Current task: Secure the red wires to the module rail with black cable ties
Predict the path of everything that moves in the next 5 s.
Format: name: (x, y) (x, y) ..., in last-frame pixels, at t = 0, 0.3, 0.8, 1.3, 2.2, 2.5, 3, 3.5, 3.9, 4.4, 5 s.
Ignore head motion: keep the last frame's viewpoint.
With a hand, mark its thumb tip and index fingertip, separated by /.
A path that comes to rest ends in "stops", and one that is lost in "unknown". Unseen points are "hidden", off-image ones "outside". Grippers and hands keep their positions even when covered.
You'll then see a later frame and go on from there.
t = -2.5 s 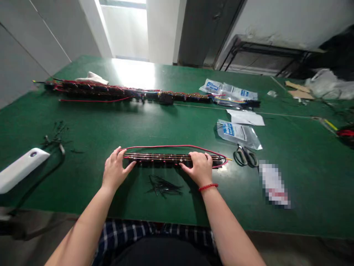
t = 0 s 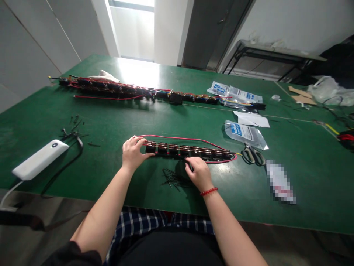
short black module rail with wires: (187, 152) (186, 149) (187, 149) (188, 150) (189, 154) (189, 153) (190, 154) (195, 154) stops
red wire with metal terminal: (194, 160) (189, 155) (188, 167) (191, 170) stops
left hand: (152, 151)/(146, 142) (151, 152)/(145, 142) (151, 153)/(145, 141) (144, 145)/(140, 135) (146, 146)/(143, 140) (146, 147)/(144, 142) (147, 146)/(145, 141) (151, 147)/(150, 141) (151, 147)/(150, 142) (151, 148)/(150, 144) (151, 150)/(150, 146)
right hand: (187, 163)/(184, 160) (183, 162)/(180, 155) (187, 168)/(185, 169) (198, 151)/(199, 147) (195, 147)/(201, 151) (196, 147)/(202, 149) (198, 147)/(203, 151) (188, 148)/(190, 151) stops

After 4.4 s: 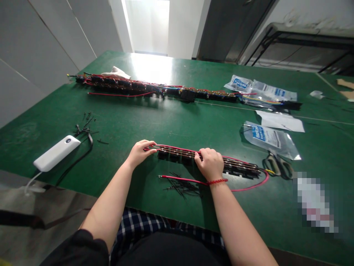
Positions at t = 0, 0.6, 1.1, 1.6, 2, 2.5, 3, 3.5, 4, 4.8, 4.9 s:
red wire with metal terminal: (202, 183) (202, 183) (202, 183) (202, 183) (202, 183) (198, 183) (200, 177) (200, 175) (200, 172) stops
black cable tie: hidden hidden hidden hidden hidden hidden hidden hidden (174, 181) (168, 172) (156, 172)
left hand: (157, 150)/(156, 145) (157, 152)/(156, 147) (157, 153)/(157, 148) (156, 153)/(157, 148) (156, 153)/(157, 147) (157, 154)/(158, 143) (153, 148)/(153, 139) (170, 177)/(173, 174) (173, 179)/(173, 179) (167, 172)/(168, 175) (159, 168)/(160, 170)
right hand: (196, 153)/(199, 156) (196, 154)/(198, 156) (167, 159)/(170, 150) (165, 157)/(169, 151) (171, 155)/(171, 146) (192, 181)/(190, 181) (191, 172)/(188, 173) stops

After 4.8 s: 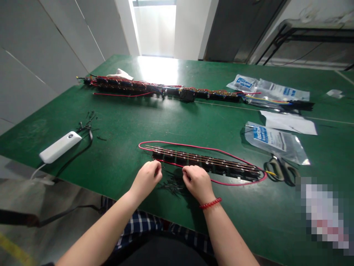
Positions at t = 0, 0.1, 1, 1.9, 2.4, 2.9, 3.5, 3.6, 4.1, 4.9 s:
short black module rail with wires: (205, 163) (205, 163) (205, 163) (205, 163) (205, 163) (205, 163) (199, 164) stops
black cable tie: (161, 170) (149, 169) (109, 153) stops
black cable tie: hidden hidden hidden (160, 173) (167, 183) (191, 183) (192, 181) (193, 182) (193, 180) (194, 178)
left hand: (159, 169)/(160, 172) (151, 165)/(152, 167) (160, 180)/(161, 181) (159, 171)/(160, 170) (144, 153)/(146, 151) (149, 145)/(149, 139) (153, 147)/(151, 141) (154, 150)/(152, 141) (154, 156)/(150, 148) (151, 157)/(151, 150)
right hand: (186, 172)/(183, 174) (186, 172)/(184, 174) (181, 176)/(178, 177) (158, 175)/(159, 169) (174, 170)/(176, 168) (198, 173)/(200, 171) (203, 171)/(205, 170) (203, 171)/(205, 169) stops

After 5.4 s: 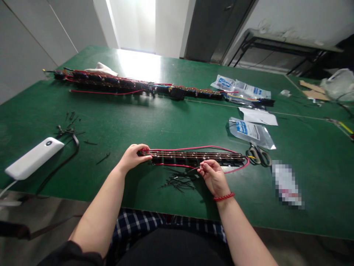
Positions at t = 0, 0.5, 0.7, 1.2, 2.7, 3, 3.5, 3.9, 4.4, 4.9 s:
black cable tie: (193, 170) (193, 170) (187, 167) (156, 159) (152, 151) stops
left hand: (151, 157)/(149, 150) (152, 158)/(152, 150) (152, 158)/(152, 149) (153, 157)/(152, 149) (151, 148)/(152, 147) (148, 148)/(151, 147) (149, 149)/(153, 147) (149, 148)/(148, 142) (148, 148)/(150, 148) (148, 150)/(151, 151)
right hand: (204, 164)/(206, 163) (203, 163)/(204, 162) (195, 160)/(197, 160) (158, 159)/(158, 161) (154, 155)/(151, 153) (151, 153)/(150, 154) (151, 152)/(149, 153) (152, 152)/(150, 151) (152, 153)/(150, 154) (152, 153)/(151, 149)

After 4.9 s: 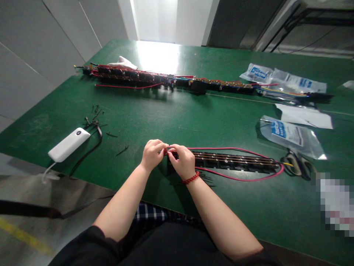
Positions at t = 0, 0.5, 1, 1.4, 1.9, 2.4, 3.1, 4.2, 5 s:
right hand: (169, 151)/(168, 147) (170, 151)/(169, 147) (170, 151)/(168, 148) (170, 151)/(168, 150) (169, 151)/(168, 150) (169, 150)/(169, 154) (169, 151)/(169, 152) stops

